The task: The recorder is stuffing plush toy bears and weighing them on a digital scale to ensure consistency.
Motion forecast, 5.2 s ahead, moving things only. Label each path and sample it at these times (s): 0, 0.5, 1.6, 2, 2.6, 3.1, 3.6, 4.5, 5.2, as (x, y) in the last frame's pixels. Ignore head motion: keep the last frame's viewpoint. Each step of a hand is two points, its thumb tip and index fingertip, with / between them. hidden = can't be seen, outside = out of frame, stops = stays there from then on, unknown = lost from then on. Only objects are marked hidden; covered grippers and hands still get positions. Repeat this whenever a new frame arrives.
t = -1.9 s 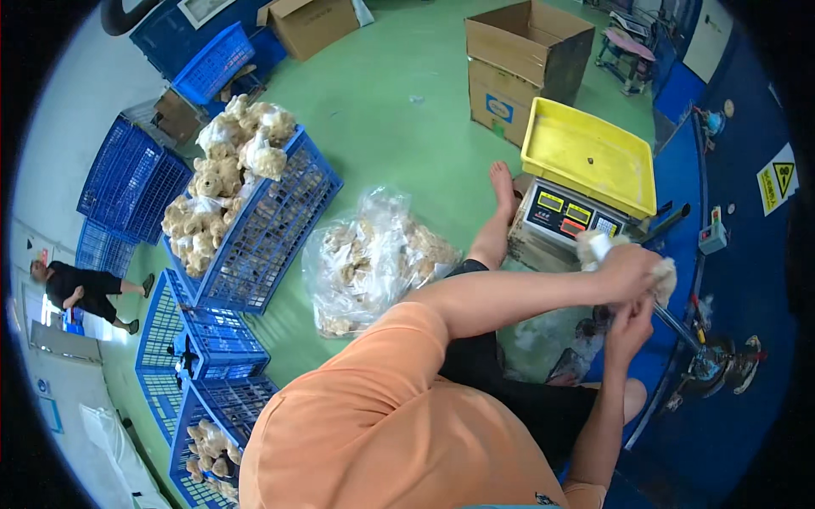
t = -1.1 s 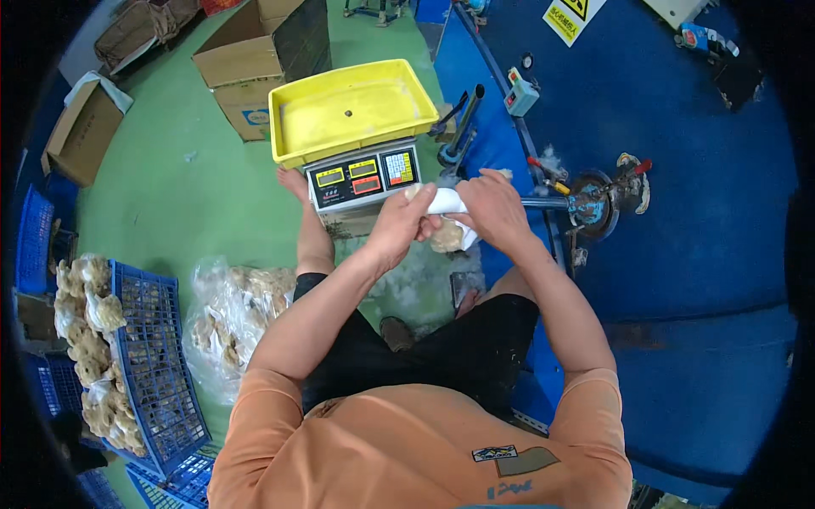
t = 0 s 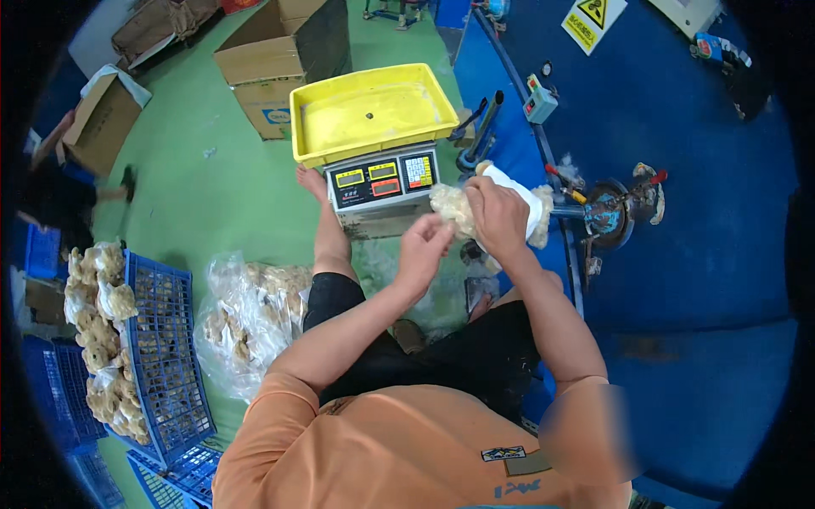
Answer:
tan teddy bear in white shirt: (494, 207) (515, 224) (492, 205) (526, 211) (502, 210) (475, 225) (470, 224) (450, 200) (482, 219)
left hand: (457, 240)/(458, 236) (455, 197)/(473, 199) (469, 215)/(470, 193) (465, 216)/(470, 193) (445, 186)/(451, 192) (468, 245)/(444, 185) (464, 257)/(447, 199) (431, 226)/(427, 193) (456, 207)/(462, 215)
right hand: (469, 198)/(474, 188) (510, 214)/(518, 196) (514, 187)/(523, 199) (552, 193)/(558, 199) (527, 187)/(536, 199) (486, 187)/(499, 196) (492, 183)/(502, 195) (483, 228)/(490, 213) (520, 234)/(526, 226)

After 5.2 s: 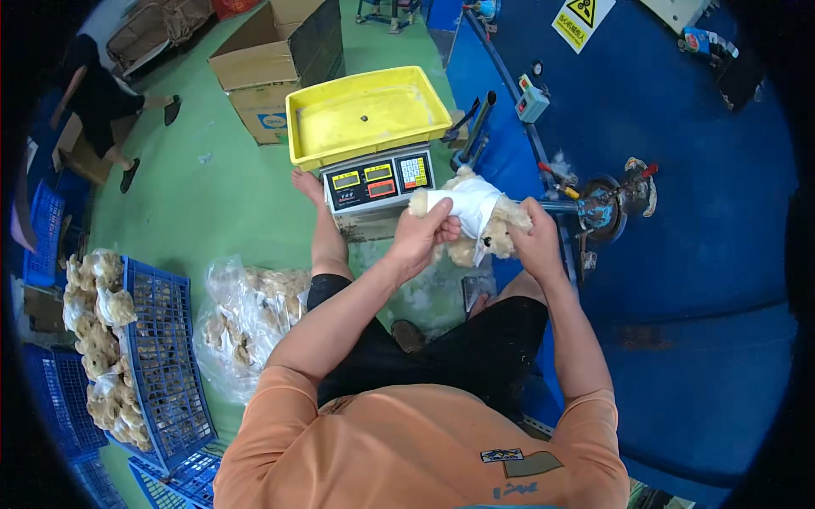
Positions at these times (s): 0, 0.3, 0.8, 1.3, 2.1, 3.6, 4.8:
tan teddy bear in white shirt: (471, 214) (441, 213) (473, 221) (471, 204) (464, 207) (446, 211) (335, 112)
left hand: (445, 203)/(451, 210) (428, 179)/(433, 177) (459, 194)/(463, 184) (455, 180)/(459, 172) (435, 187)/(447, 179) (471, 223)/(466, 191) (398, 293)/(398, 275)
right hand: (509, 226)/(515, 218) (478, 210)/(484, 203) (471, 240)/(492, 182) (483, 206)/(492, 170) (462, 211)/(466, 186) (454, 217)/(459, 193) (455, 176)/(466, 189)

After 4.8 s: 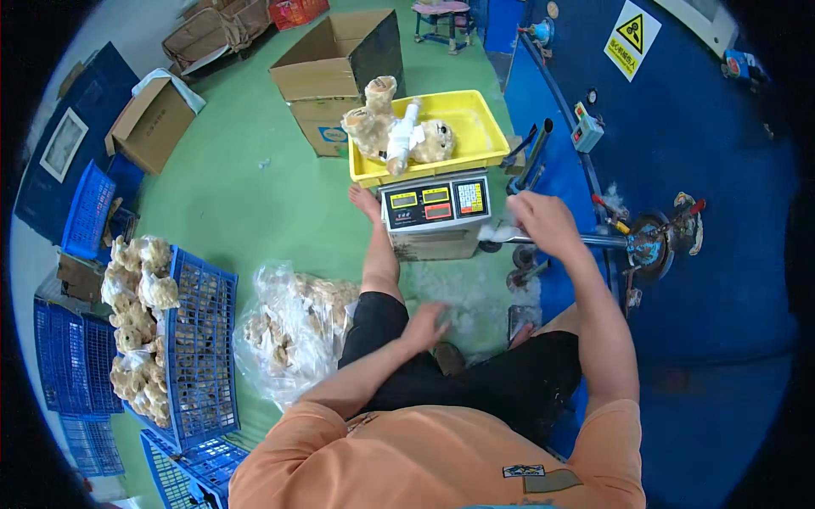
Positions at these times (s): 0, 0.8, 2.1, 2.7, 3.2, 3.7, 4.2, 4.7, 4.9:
tan teddy bear in white shirt: (400, 134) (396, 134) (519, 233) (286, 251) (134, 357) stops
tan teddy bear in white shirt: hidden hidden hidden hidden hidden hidden (309, 355) (257, 314) (265, 279)
left hand: (446, 315)/(448, 298) (413, 145)/(417, 123) (542, 250)/(532, 220) (278, 264)/(270, 252) (170, 287)/(155, 277) (322, 361)/(317, 358) (327, 360)/(327, 358) (241, 325)/(242, 325) (233, 298)/(232, 298)
right hand: (513, 206)/(522, 220) (555, 196)/(562, 209) (554, 218)/(557, 206) (574, 180)/(579, 193) (580, 181)/(585, 195) (592, 185)/(597, 199) (594, 185)/(597, 201) (575, 184)/(573, 198) (478, 229)/(465, 228)

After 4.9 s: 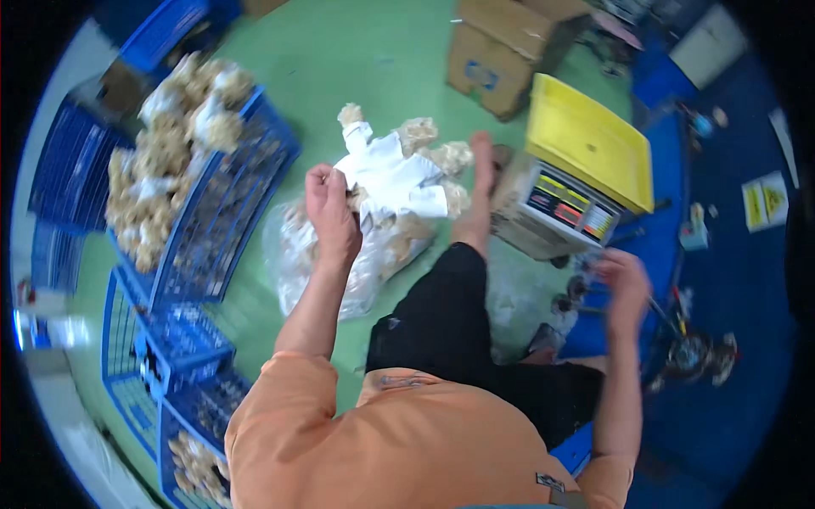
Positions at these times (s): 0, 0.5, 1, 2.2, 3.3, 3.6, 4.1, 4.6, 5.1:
tan teddy bear in white shirt: (392, 174) (582, 283) (568, 298) (573, 287) (620, 290) (626, 290) (635, 314) (632, 304) (612, 273)
left hand: (339, 175)/(336, 174) (538, 258)/(541, 258) (568, 269)/(568, 271) (587, 277)/(590, 275) (623, 269)/(621, 264) (604, 266)/(612, 252) (611, 317)/(615, 313) (624, 272)/(624, 276) (615, 237)/(614, 240)
right hand: (624, 263)/(608, 252) (594, 292)/(594, 283) (564, 343)/(567, 329) (578, 291)/(585, 290) (663, 318)/(666, 317) (647, 286)/(650, 291) (662, 297)/(664, 303) (625, 299)/(641, 292) (628, 262)/(639, 268)

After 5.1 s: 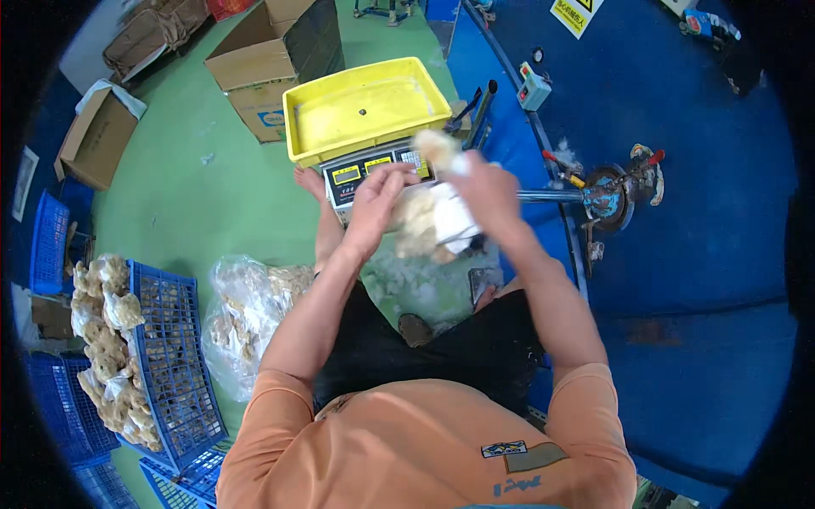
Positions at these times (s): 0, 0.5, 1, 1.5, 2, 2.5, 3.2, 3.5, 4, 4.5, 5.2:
tan teddy bear in white shirt: (443, 204) (492, 204) (510, 210) (504, 210) (452, 202) (497, 191) (510, 193) (476, 194) (461, 199) (464, 197) (495, 191)
left hand: (407, 177)/(415, 178) (467, 247)/(469, 244) (472, 232)/(479, 234) (437, 176)/(455, 185) (379, 153)/(393, 147) (438, 206)/(439, 187) (464, 181)/(460, 178) (427, 189)/(424, 175) (452, 224)/(414, 169) (448, 221)/(432, 178) (467, 210)/(465, 191)
right hand: (449, 182)/(470, 176) (457, 197)/(462, 176) (499, 193)/(504, 180) (488, 210)/(499, 191) (445, 189)/(460, 183) (504, 165)/(509, 175) (507, 164)/(516, 177) (480, 162)/(492, 175) (462, 162)/(468, 168) (495, 202)/(500, 181) (519, 170)/(529, 183)

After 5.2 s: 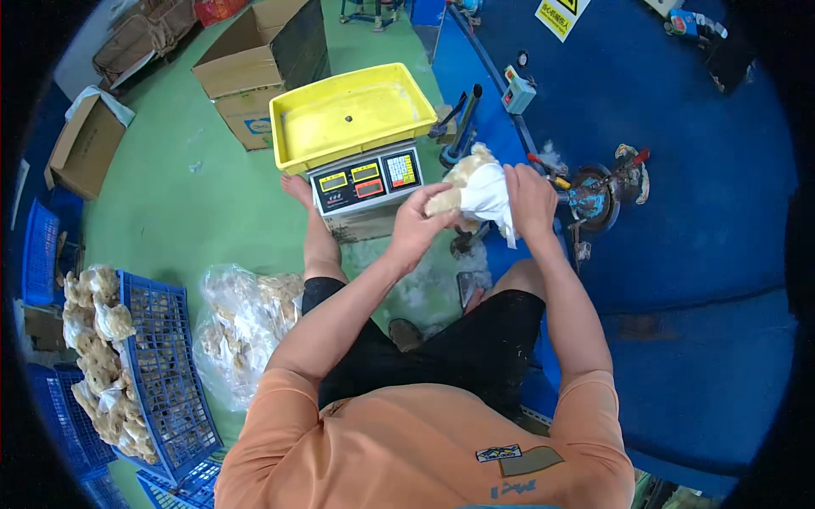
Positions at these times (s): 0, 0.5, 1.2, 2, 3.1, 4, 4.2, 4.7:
tan teddy bear in white shirt: (481, 193) (424, 201) (445, 213) (435, 209) (434, 206) (453, 203) (453, 207) (443, 212)
left hand: (454, 214)/(451, 195) (399, 194)/(404, 189) (429, 189)/(435, 177) (411, 176)/(425, 167) (446, 212)/(433, 184) (487, 202)/(469, 166) (473, 204)/(458, 174) (464, 200)/(448, 174)
right hand: (504, 172)/(515, 185) (444, 165)/(458, 179) (451, 215)/(457, 184) (449, 204)/(453, 187) (448, 212)/(451, 186) (487, 191)/(486, 172) (488, 190)/(486, 170) (475, 186)/(475, 170)

